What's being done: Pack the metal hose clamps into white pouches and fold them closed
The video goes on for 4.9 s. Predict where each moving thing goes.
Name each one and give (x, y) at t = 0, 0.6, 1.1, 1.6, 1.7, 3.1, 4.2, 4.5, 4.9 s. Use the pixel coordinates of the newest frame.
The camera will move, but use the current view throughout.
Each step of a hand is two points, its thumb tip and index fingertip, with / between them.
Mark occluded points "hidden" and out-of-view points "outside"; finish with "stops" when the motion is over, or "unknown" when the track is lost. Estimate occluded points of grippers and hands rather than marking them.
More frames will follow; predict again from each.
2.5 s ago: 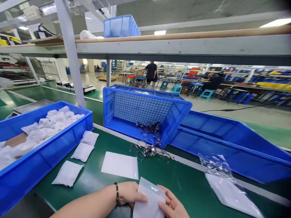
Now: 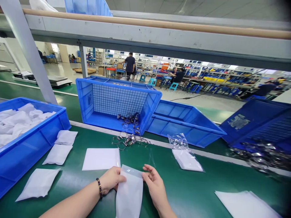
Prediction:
filled white pouch: (130, 193) (128, 200) (127, 202) (126, 203) (127, 202) (128, 196) stops
left hand: (127, 182)/(130, 180) (130, 176)/(129, 180) (129, 174)/(126, 179) (128, 175)/(125, 180) (129, 175)/(124, 179) (128, 176)/(131, 173) stops
right hand: (143, 172)/(145, 166) (137, 179)/(131, 175) (126, 169)/(122, 167) (127, 169)/(125, 171) (128, 168)/(127, 171) (155, 151)/(154, 154) (155, 149)/(155, 149) (155, 149)/(153, 149) (158, 149)/(154, 149)

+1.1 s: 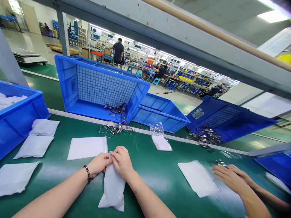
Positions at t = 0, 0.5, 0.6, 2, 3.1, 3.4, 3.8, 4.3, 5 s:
filled white pouch: (114, 183) (113, 184) (114, 183) (115, 178) stops
left hand: (117, 159)/(113, 164) (115, 160)/(112, 165) (116, 160)/(111, 164) (115, 162)/(117, 159) stops
right hand: (113, 156)/(109, 155) (114, 156)/(112, 157) (115, 154)/(114, 157) (139, 138)/(137, 140) (138, 137)/(138, 136) (138, 136)/(136, 136) (141, 136)/(137, 136) (140, 138)/(137, 136) (135, 145)/(138, 135)

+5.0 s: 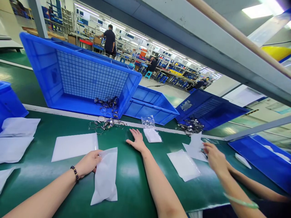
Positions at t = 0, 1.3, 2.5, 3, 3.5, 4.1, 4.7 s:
filled white pouch: (106, 176) (106, 175) (107, 171) (113, 161) (110, 165) (110, 172) (110, 174)
left hand: (105, 159)/(108, 155) (105, 159)/(108, 156) (106, 152)/(102, 155) unknown
right hand: (127, 140)/(130, 130) (129, 154)/(132, 142) (115, 156)/(118, 156) (122, 155)/(117, 152) (120, 157)/(120, 155) (125, 170)/(121, 173) (123, 173)/(120, 178)

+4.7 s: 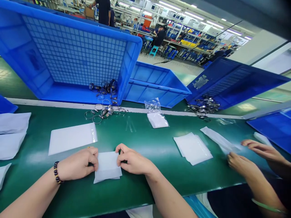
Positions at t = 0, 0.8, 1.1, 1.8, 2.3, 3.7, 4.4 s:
left hand: (93, 166)/(95, 174) (95, 173)/(96, 181) (96, 174)/(98, 181) (95, 174)/(96, 182) (96, 171)/(95, 180) (98, 175)/(104, 179) (97, 175)/(88, 185)
right hand: (123, 164)/(119, 168) (123, 163)/(120, 168) (123, 163)/(119, 168) (123, 172)/(119, 158) (123, 172)/(113, 145) (117, 174)/(112, 144) (107, 179)/(107, 147)

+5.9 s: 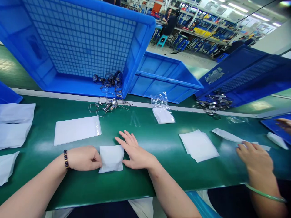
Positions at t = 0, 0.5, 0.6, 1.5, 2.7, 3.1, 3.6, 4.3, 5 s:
filled white pouch: (111, 159) (111, 159) (112, 159) (39, 161) (27, 155) stops
bunch of metal hose clamps: hidden hidden hidden hidden (107, 105) (107, 105) (109, 112) (116, 136) (117, 141)
left hand: (100, 164)/(94, 172) (102, 145)/(100, 149) (101, 149)/(100, 153) (1, 156)/(11, 157) (120, 157)/(117, 157) (118, 156)/(116, 157) (119, 149)/(118, 147) (112, 134)/(117, 134) (114, 136)/(117, 137)
right hand: (126, 160)/(116, 138) (127, 145)/(121, 131) (127, 143)/(122, 130) (124, 141)/(123, 131) (121, 136)/(118, 129) (114, 118)/(111, 108) (110, 120)/(110, 119) (117, 144)/(117, 142) (122, 146)/(122, 153)

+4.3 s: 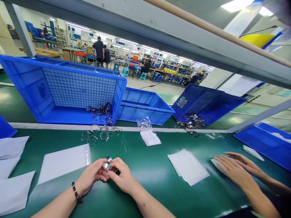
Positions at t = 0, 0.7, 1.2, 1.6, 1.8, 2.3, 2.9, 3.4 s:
bunch of metal hose clamps: (107, 163) (108, 169) (106, 172) (107, 172) (107, 172) (105, 172) (111, 163) (113, 161)
empty flat white pouch: (65, 162) (65, 162) (65, 162) (65, 162) (65, 162) (65, 162) (64, 163) (77, 164)
left hand: (104, 161)/(109, 162) (106, 163)/(109, 165) (105, 166)/(110, 157) (107, 169)/(111, 162) (106, 167)/(111, 161) (105, 170)/(110, 161) (82, 154)/(82, 157) (88, 161)/(87, 167)
right hand: (109, 173)/(109, 170) (112, 174)/(113, 182) (110, 178)/(108, 185) (110, 179)/(110, 184) (110, 179)/(111, 182) (109, 179)/(108, 184) (115, 170)/(113, 175) (117, 168)/(114, 171)

